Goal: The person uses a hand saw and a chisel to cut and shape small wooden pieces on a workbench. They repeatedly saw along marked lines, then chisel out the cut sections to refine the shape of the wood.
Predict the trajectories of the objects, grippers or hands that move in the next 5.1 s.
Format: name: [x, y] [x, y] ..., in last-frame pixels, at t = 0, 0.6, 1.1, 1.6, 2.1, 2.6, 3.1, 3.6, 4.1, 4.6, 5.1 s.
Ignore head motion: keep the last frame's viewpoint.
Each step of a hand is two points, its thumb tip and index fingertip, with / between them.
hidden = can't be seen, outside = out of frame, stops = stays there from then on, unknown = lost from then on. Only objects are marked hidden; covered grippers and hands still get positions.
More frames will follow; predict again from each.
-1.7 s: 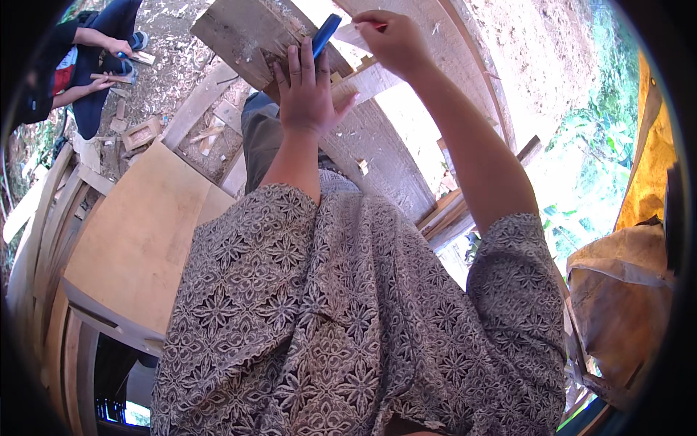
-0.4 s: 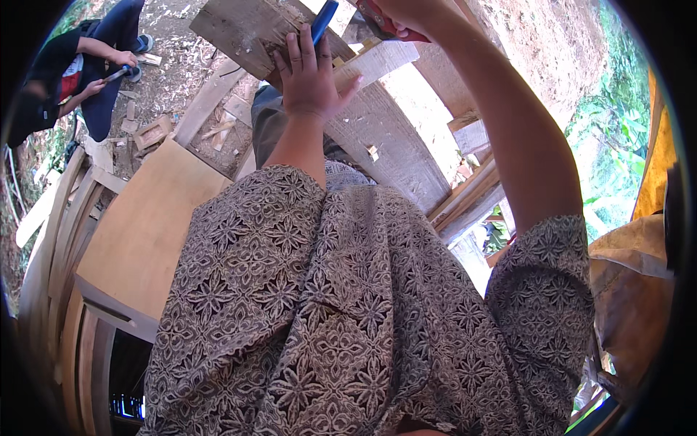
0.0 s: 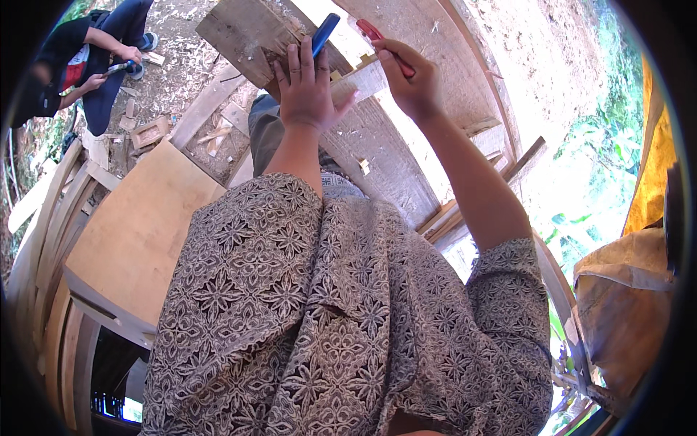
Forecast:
hand saw with red handle: [366, 33] [397, 49] [436, 81] [341, 23] [355, 24] [427, 87] [361, 35] [354, 25] [357, 28] [360, 30] [441, 68]
right hand: [381, 54]/[376, 43] [418, 47]/[403, 43] [466, 60]/[443, 58] [345, 24]/[344, 28] [371, 38]/[364, 34] [478, 99]/[453, 94] [365, 28]/[358, 33] [367, 38]/[358, 31] [367, 50]/[359, 42] outside/[338, 6] [483, 70]/[465, 59]

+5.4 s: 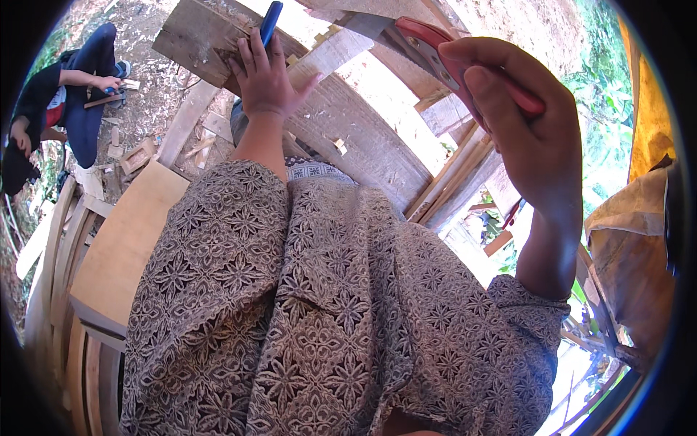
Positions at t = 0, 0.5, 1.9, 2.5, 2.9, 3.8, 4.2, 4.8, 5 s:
hand saw with red handle: [414, 46] [415, 64] [331, 25] [323, 12] [364, 27] [321, 8] [336, 16] [332, 14] [330, 13]
left hand: [315, 74]/[275, 32] [310, 81]/[269, 41] [326, 91]/[291, 46] [320, 91]/[286, 48] [318, 87]/[284, 46] [320, 88]/[283, 45] [318, 88]/[283, 46] [309, 102]/[293, 52] [300, 103]/[294, 61]
right hand: [470, 71]/[447, 51] [466, 84]/[444, 65] [319, 0]/[323, 2] [344, 34]/[335, 28] [405, 35]/[388, 31] [341, 20]/[331, 17] [359, 44]/[347, 33] [349, 28]/[356, 17] [340, 30]/[347, 9]

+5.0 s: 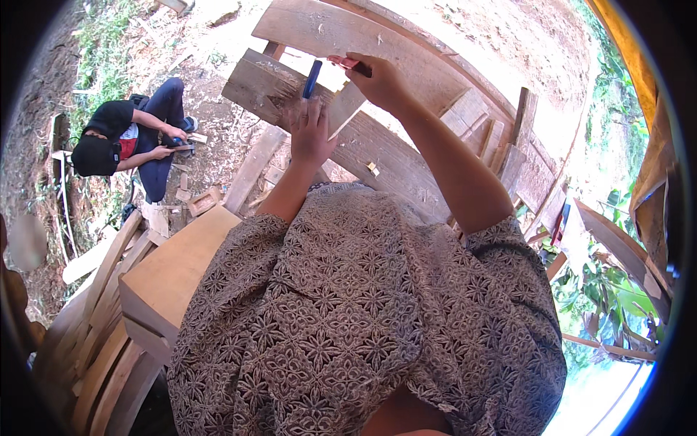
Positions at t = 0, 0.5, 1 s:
hand saw with red handle: [340, 62] [385, 88] [433, 38]
small notched wooden board: [343, 107] [359, 155] [232, 183]
left hand: [338, 139]/[327, 105] [339, 185]/[341, 169] [228, 184]/[243, 171]
right hand: [349, 72]/[351, 57] [431, 115]/[429, 96] [423, 110]/[429, 85]

